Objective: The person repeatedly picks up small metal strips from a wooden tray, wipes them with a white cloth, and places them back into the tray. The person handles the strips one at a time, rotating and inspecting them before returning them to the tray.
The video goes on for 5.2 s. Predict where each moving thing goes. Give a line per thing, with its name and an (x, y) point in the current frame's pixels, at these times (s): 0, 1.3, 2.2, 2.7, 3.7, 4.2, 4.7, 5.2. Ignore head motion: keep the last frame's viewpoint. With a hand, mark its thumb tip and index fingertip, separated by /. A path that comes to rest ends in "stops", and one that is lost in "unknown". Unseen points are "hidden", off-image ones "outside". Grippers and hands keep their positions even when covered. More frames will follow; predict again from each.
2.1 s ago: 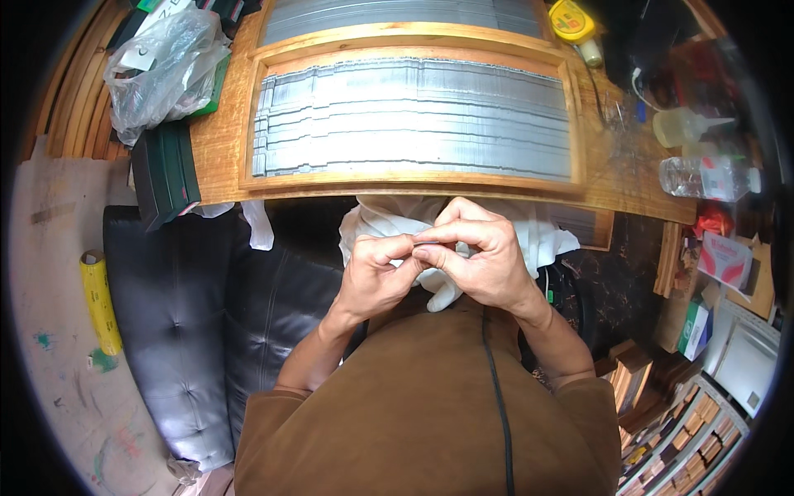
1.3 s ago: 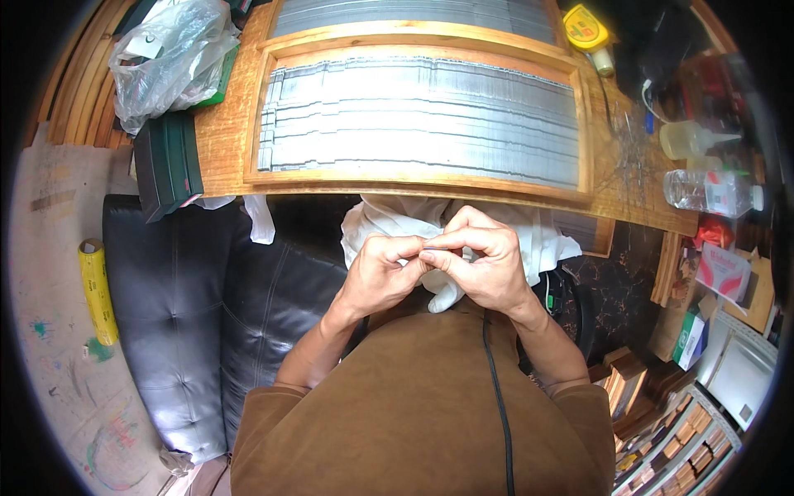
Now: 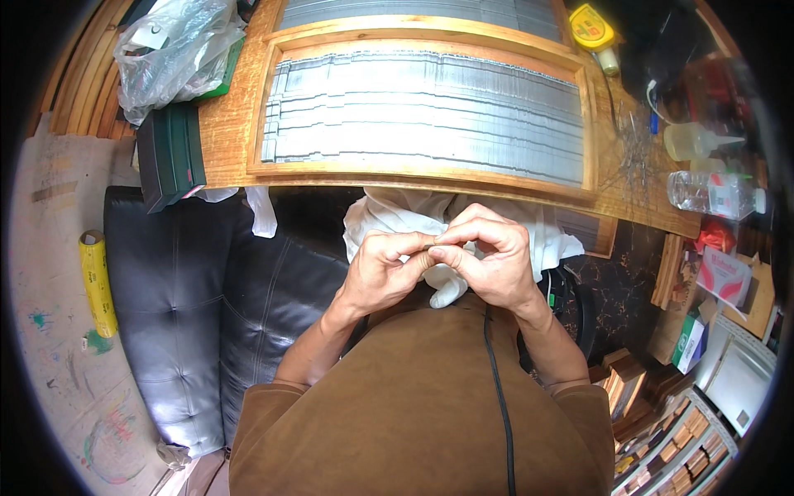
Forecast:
bundle of thin metal strips: (424, 252) (434, 237) (444, 271) (419, 245) (418, 255) (419, 255) (423, 257) (451, 251)
left hand: (439, 255)/(448, 244) (456, 246)/(465, 234) (462, 252)/(467, 254) (438, 245)/(444, 237) (436, 254)/(444, 248) (437, 253)/(446, 248) (441, 252)/(447, 246) (443, 250)/(449, 237)
right hand: (436, 251)/(437, 241) (685, 162)/(682, 158) (449, 230)/(448, 232) (433, 243)/(428, 229) (433, 251)/(430, 240) (434, 252)/(432, 240) (439, 249)/(437, 240) (460, 238)/(462, 232)

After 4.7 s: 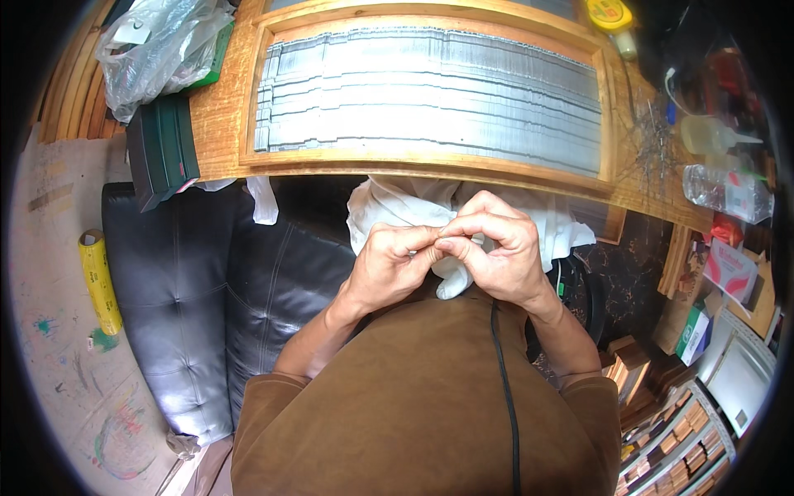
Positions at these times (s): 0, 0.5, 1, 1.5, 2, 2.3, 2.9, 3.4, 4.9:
bundle of thin metal strips: (428, 248) (458, 243) (412, 224) (453, 226) (452, 268) (440, 240) (435, 233) (426, 235) (427, 236)
left hand: (447, 242)/(454, 236) (450, 241)/(457, 227) (441, 232)/(452, 214) (467, 220)/(495, 196) (467, 250)/(476, 246) (453, 218)/(455, 221) (441, 236)/(446, 227) stops
right hand: (445, 240)/(443, 231) (468, 229)/(470, 223) (705, 147)/(699, 145) (466, 228)/(472, 214) (452, 228)/(451, 220) (444, 199)/(436, 203) (433, 236)/(429, 224) (436, 237)/(434, 225) (438, 238)/(441, 227)

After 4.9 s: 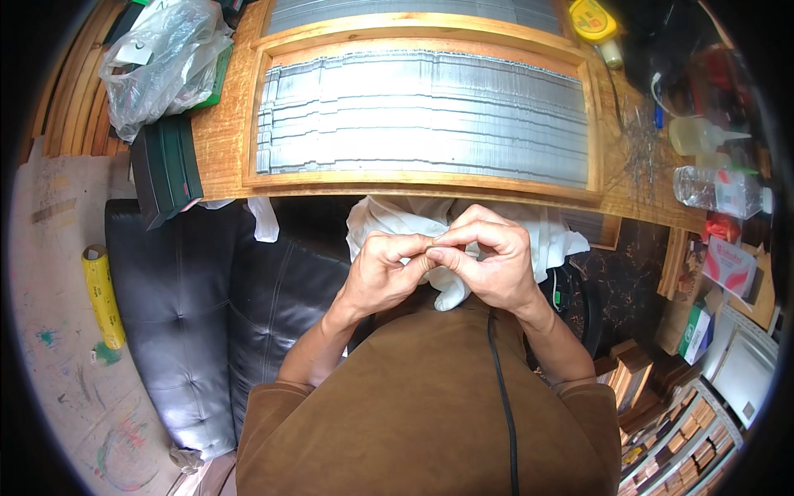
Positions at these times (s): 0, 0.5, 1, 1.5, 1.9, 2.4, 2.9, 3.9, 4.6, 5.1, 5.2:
bundle of thin metal strips: (424, 252) (430, 249) (444, 246) (431, 232) (454, 226) (443, 256) (418, 252) (429, 250) stops
left hand: (438, 256)/(445, 247) (443, 255)/(449, 245) (446, 253)/(453, 240) (452, 243)/(461, 227) (456, 221)/(490, 198) (457, 243)/(463, 246) (442, 253)/(441, 243) (443, 256)/(446, 244) (445, 257)/(448, 244) (446, 256)/(451, 238) (446, 256)/(451, 238)
right hand: (435, 253)/(437, 243) (439, 250)/(439, 243) (467, 236)/(469, 234) (653, 172)/(651, 169) (461, 229)/(468, 213) (450, 222)/(446, 232) (429, 248)/(428, 241) (438, 253)/(433, 241) (439, 255)/(443, 245) stops

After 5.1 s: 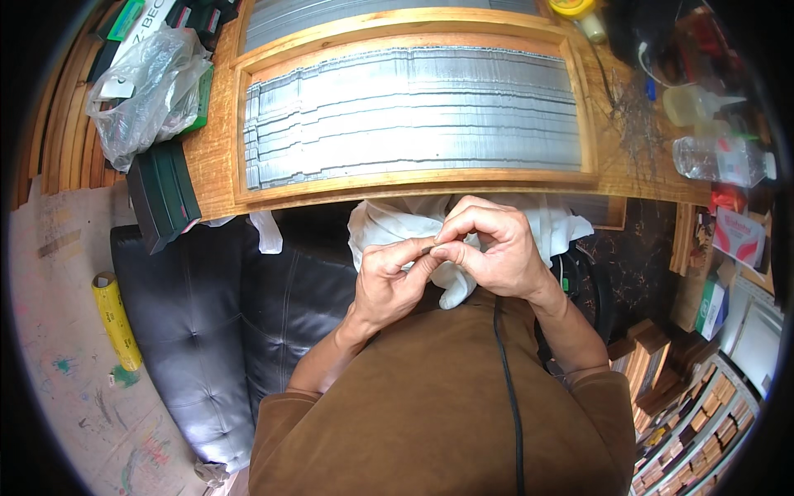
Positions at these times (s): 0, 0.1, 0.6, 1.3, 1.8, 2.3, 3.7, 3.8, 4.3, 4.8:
bundle of thin metal strips: (427, 250) (427, 250) (430, 247) (432, 240) (431, 247) (427, 255) (438, 245) (426, 245) (431, 249) (421, 221)
left hand: (443, 254)/(447, 235) (443, 254)/(446, 235) (445, 255)/(448, 237) (448, 248)/(453, 236) (448, 254)/(453, 241) (444, 255)/(449, 251) (451, 253)/(456, 240) (442, 247)/(449, 231) (462, 251)/(468, 233) (434, 210)/(448, 187)
right hand: (436, 253)/(441, 242) (437, 252)/(442, 242) (441, 246)/(447, 240) (672, 146)/(671, 139) (443, 247)/(443, 237) (437, 253)/(435, 243) (451, 240)/(448, 236) (501, 213)/(502, 213) (603, 184)/(602, 187) (432, 224)/(436, 208)

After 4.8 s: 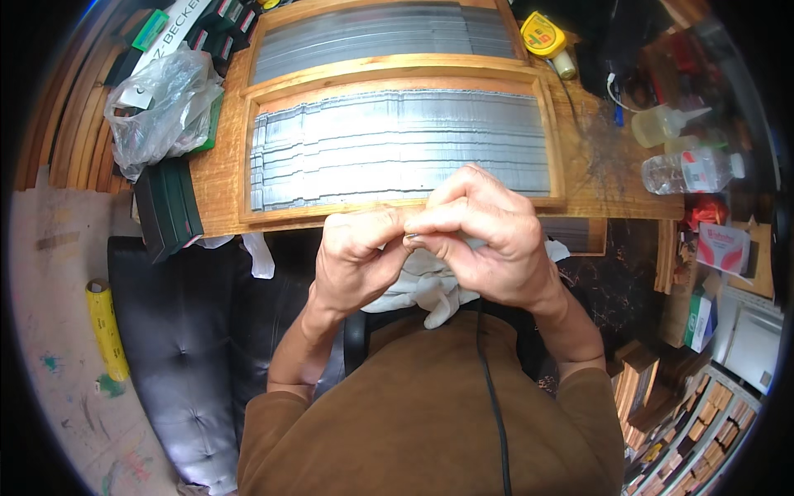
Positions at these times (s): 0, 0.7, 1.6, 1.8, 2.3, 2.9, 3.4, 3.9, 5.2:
bundle of thin metal strips: (408, 238) (427, 297) (405, 277) (406, 276) (406, 276) (408, 279) (408, 278) (421, 274) (457, 273)
left hand: (419, 231)/(431, 211) (434, 284)/(442, 276) (423, 279)/(430, 268) (424, 276)/(430, 267) (422, 281)/(427, 276) (425, 281)/(428, 272) (427, 280)/(429, 274) (428, 280)/(429, 277) (424, 219)/(455, 237)
right hand: (417, 239)/(420, 224) (423, 262)/(418, 258) (415, 274)/(410, 264) (416, 275)/(411, 266) (417, 275)/(412, 260) (418, 280)/(413, 270) (417, 277)/(413, 269) (423, 267)/(425, 248) (458, 312)/(478, 308)

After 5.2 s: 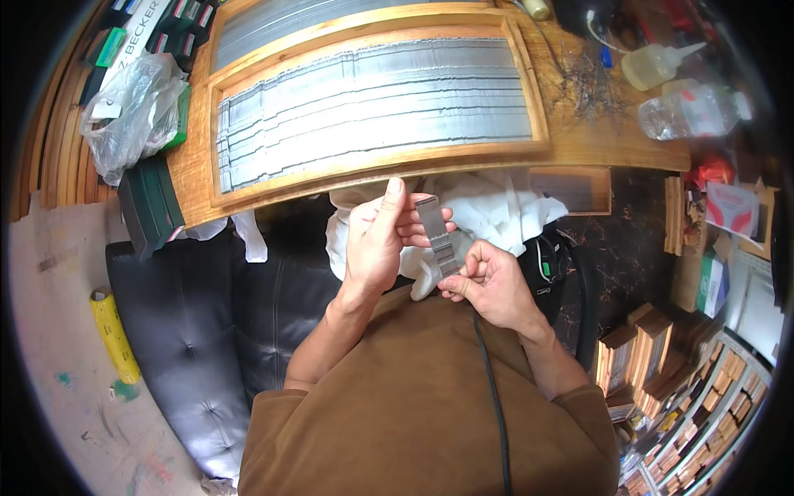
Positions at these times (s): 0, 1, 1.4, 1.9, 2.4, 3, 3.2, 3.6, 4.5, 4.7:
bundle of thin metal strips: (438, 237) (438, 244) (439, 238) (440, 237) (434, 234) (422, 235) (425, 255) (420, 248) (412, 242) (416, 240)
left hand: (391, 181)/(432, 197) (419, 204)/(429, 202) (420, 205)/(433, 197) (410, 207)/(433, 197) (440, 220)/(443, 219) (430, 214)/(433, 219) (438, 237)/(435, 250) (435, 242)/(437, 244) (418, 211)/(427, 218) (421, 212)/(428, 218)
right hand: (445, 279)/(467, 274) (444, 277)/(465, 275) (447, 271)/(468, 272) (447, 273)/(468, 275) (436, 282)/(453, 281) (427, 293)/(450, 273) (440, 194)/(434, 217) (435, 213)/(419, 221) (407, 195)/(402, 205) (411, 198)/(406, 207)

